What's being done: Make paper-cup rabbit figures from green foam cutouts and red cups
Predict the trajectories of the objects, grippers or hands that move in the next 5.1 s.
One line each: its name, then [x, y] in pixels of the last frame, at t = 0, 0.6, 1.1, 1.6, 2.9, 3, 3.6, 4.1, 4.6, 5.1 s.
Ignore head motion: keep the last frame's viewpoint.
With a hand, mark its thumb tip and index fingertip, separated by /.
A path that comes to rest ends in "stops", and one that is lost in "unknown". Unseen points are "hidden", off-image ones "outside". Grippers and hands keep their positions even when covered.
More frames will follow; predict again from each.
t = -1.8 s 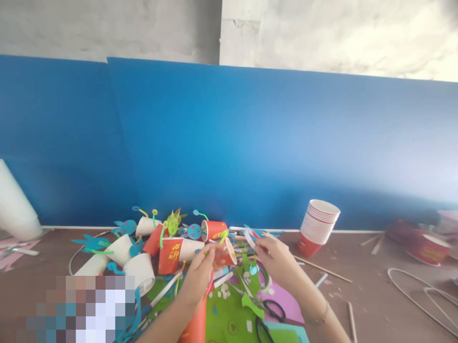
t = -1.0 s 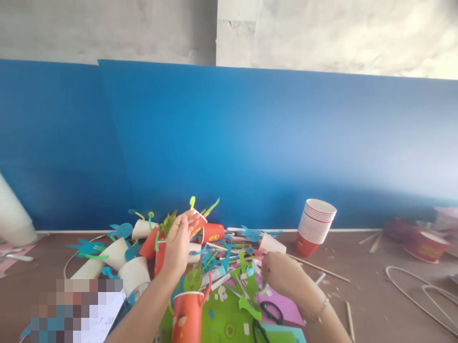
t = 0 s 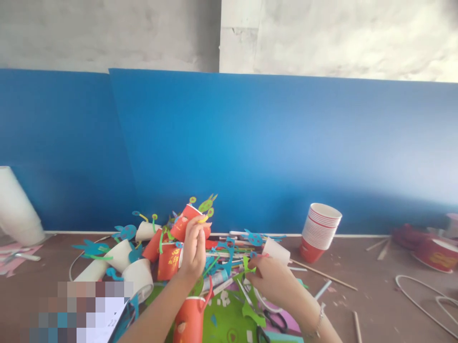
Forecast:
red cup rabbit with round paws: [185, 222] [176, 224] [180, 233] [179, 230] [182, 226] stops
green foam rabbit ear: hidden hidden hidden hidden [204, 255] [209, 263] [212, 271] [214, 277] stops
left hand: [205, 227]/[207, 224] [197, 221]/[201, 216] [205, 227]/[208, 226] [192, 227]/[192, 230] [209, 237]/[215, 237] [213, 246]/[221, 248] [212, 247]/[218, 239] [223, 260]/[234, 256] stops
right hand: [252, 271]/[252, 277] [251, 274]/[249, 273] [245, 276]/[242, 276] unknown

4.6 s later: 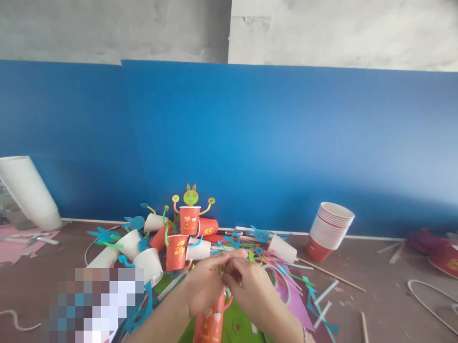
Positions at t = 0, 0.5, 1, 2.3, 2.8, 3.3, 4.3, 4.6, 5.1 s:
green foam rabbit ear: [223, 271] [224, 270] [227, 266] [225, 250] [227, 252] [229, 254] [229, 253] [220, 246] [220, 254]
green foam rabbit ear: hidden hidden hidden hidden hidden hidden hidden [251, 253] [233, 253]
left hand: [233, 255]/[244, 253] [233, 254]/[244, 250] [231, 252]/[241, 248] [225, 252]/[223, 260] [227, 256]/[226, 265] [229, 258]/[228, 268] [229, 256]/[227, 268] [223, 250]/[222, 258] [220, 259]/[218, 258]
right hand: [232, 277]/[226, 281] [233, 278]/[229, 279] [231, 275]/[238, 281] [237, 257]/[237, 270] [237, 259]/[237, 274] [238, 262]/[238, 277] [240, 263]/[239, 274] [253, 261]/[251, 270] [237, 257]/[232, 262]

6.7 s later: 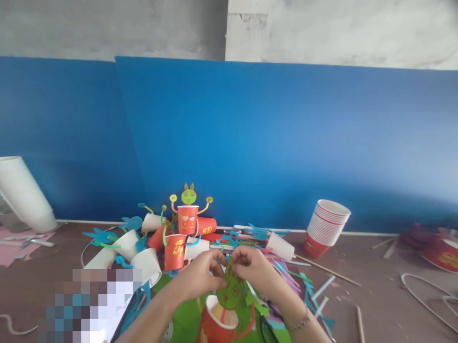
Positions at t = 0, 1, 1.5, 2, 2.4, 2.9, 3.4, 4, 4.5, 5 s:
red cup rabbit with yellow and red arms: [218, 325] [227, 316] [228, 314] [232, 309] [230, 301] [229, 275] [230, 289] [211, 287] [219, 291] [226, 285]
green foam rabbit ear: hidden [223, 257] [222, 252] [222, 247] [222, 244] [235, 220] [231, 229] [220, 237] [224, 238] [229, 239]
green foam rabbit ear: [230, 265] [237, 258] [234, 253] [239, 250] [234, 243] [246, 223] [242, 233] [229, 241] [231, 242] [233, 242]
round green foam paw: hidden hidden hidden hidden hidden [232, 323] [232, 323] [232, 323] [236, 320] [239, 281]
left hand: [223, 287]/[225, 272] [225, 269]/[220, 272] [225, 261]/[217, 267] unknown
right hand: [237, 270]/[233, 266] [235, 270]/[236, 278] [234, 264]/[230, 267] [237, 263]/[236, 267] [238, 263]/[231, 253] [243, 242]/[244, 232] [238, 246]/[240, 249] unknown

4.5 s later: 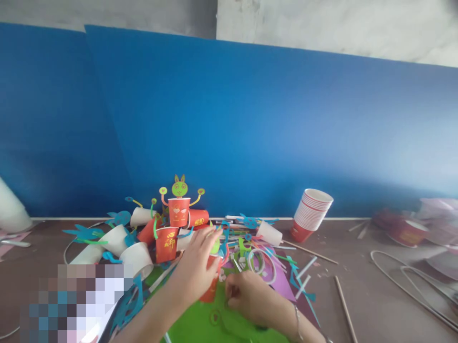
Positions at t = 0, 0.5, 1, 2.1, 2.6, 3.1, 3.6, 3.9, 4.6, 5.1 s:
white tape roll: [261, 266] [259, 271] [244, 256] [239, 256] [241, 256] [241, 263] [239, 260] hidden hidden hidden
round green foam paw: [228, 303] [231, 268] [228, 268] hidden hidden hidden hidden hidden hidden hidden
left hand: [214, 257]/[221, 231] [232, 272]/[239, 268] [240, 274]/[240, 250] [234, 263]/[234, 275] [228, 249]/[225, 259] [231, 248]/[231, 258] [229, 267]/[230, 251] [224, 244]/[233, 244] [224, 248]/[232, 244] unknown
right hand: [239, 297]/[228, 299] [252, 263]/[247, 268] [251, 263]/[249, 266] [241, 269]/[244, 282] [242, 257]/[245, 271] [238, 251]/[240, 262] [242, 263]/[239, 268] [234, 274]/[234, 284] [231, 277]/[227, 278] [230, 272]/[231, 283]

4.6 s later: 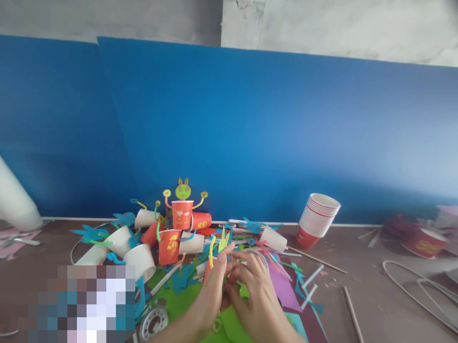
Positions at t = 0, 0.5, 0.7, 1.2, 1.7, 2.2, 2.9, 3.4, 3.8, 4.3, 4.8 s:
round green foam paw: hidden hidden hidden hidden hidden [234, 257] hidden hidden [231, 259] [237, 262] [237, 265]
right hand: [234, 283]/[229, 284] [233, 278]/[233, 289] [238, 263]/[241, 274] [240, 260]/[243, 276] [239, 259]/[245, 277] [241, 265]/[237, 268] [240, 266]/[236, 271] [247, 261]/[243, 267] [245, 270]/[243, 270] [239, 262]/[243, 275] [245, 267]/[241, 267]

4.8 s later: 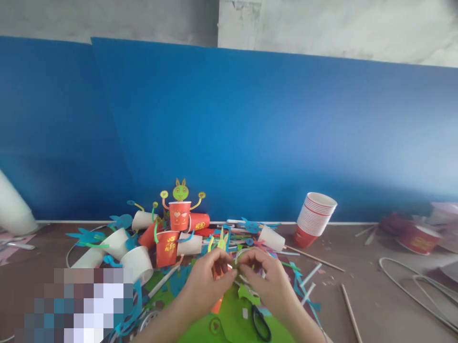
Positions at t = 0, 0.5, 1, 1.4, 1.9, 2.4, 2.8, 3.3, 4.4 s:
red cup rabbit with yellow and red arms: [218, 287] [218, 287] [219, 283] [211, 279] [215, 283] [215, 283] [215, 283] [215, 282] [222, 279]
green foam rabbit ear: [222, 232] [222, 232] [226, 235] [222, 225] [226, 228] [225, 228] [226, 228] [225, 227] [227, 223]
green foam rabbit ear: [226, 236] [226, 236] [231, 239] [231, 230] [234, 233] [235, 231] [235, 232] [235, 231] [237, 227]
round green foam paw: [235, 266] [237, 270] [241, 254] [242, 250] [243, 254] [242, 251] [243, 252] [244, 252] [247, 244]
left hand: [232, 271]/[233, 271] [231, 266]/[228, 272] [225, 286]/[210, 270] [220, 282]/[220, 254] [222, 288]/[223, 255] [223, 287]/[222, 256] [223, 287]/[222, 255] [223, 287]/[222, 257] [229, 282]/[224, 258]
right hand: [243, 267]/[239, 267] [243, 274]/[243, 274] [243, 256]/[245, 253] [244, 249]/[244, 254] [244, 250]/[246, 256] [244, 249]/[247, 254] [244, 248]/[247, 254] [245, 248]/[246, 251] [246, 244]/[252, 237]

